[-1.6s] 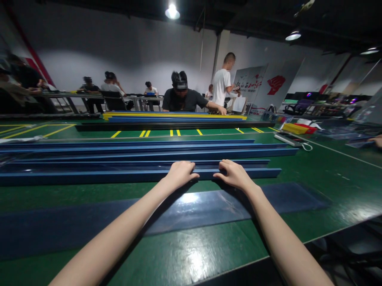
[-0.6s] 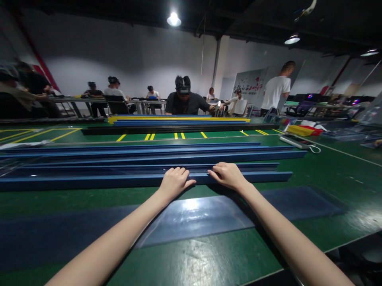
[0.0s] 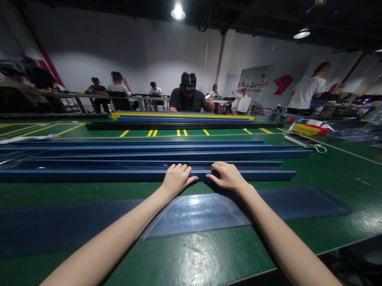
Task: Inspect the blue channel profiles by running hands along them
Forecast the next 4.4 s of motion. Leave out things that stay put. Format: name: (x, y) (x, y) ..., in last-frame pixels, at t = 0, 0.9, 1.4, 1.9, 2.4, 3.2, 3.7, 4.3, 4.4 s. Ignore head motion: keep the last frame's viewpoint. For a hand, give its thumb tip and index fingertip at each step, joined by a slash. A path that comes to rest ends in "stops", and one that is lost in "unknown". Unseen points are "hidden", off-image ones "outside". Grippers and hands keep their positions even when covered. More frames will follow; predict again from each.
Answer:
right hand: (208, 175)/(212, 174) (214, 174)/(217, 174) (223, 173)/(226, 174) (221, 174)/(224, 174) (216, 176)/(215, 170) stops

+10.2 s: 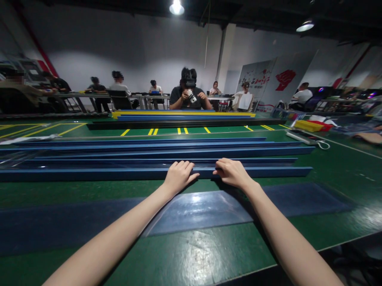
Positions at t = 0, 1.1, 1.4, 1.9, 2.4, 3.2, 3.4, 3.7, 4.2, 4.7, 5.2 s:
long blue channel profile: (175, 169) (180, 169) (181, 169) (186, 168) stops
right hand: (216, 170)/(218, 172) (210, 172)/(215, 171) (209, 171)/(214, 171) (220, 171)/(225, 172) (218, 172)/(219, 171) (210, 176)/(207, 167) stops

